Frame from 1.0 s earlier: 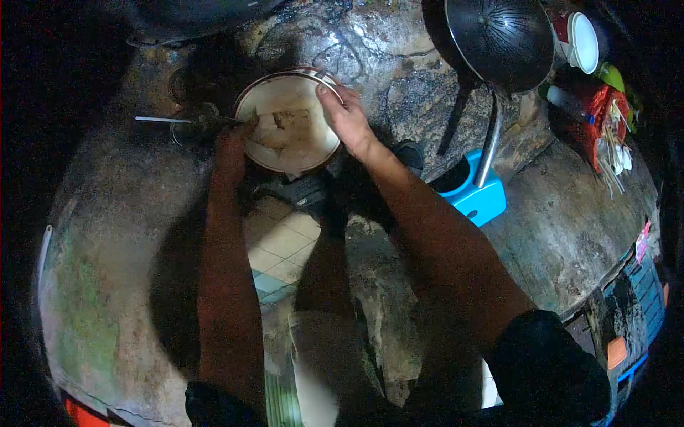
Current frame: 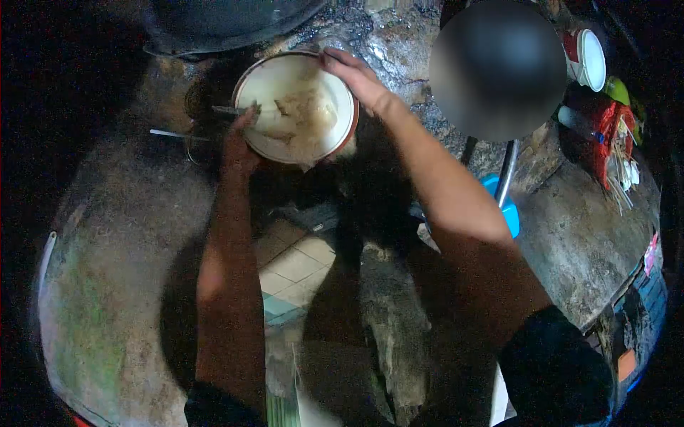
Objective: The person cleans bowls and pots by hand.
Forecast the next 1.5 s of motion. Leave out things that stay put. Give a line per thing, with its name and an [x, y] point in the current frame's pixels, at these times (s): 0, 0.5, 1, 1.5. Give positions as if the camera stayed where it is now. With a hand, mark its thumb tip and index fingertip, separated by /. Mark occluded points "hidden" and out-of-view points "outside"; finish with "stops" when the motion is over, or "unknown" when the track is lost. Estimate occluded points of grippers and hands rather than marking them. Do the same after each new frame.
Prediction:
dirty white bowl with brown rim and spoon: [295, 108] [294, 93] stops
left hand: [246, 112]/[261, 105] [244, 118]/[249, 111] outside unknown
right hand: [322, 60]/[323, 53] [355, 30]/[345, 34] [423, 43]/[406, 44] outside

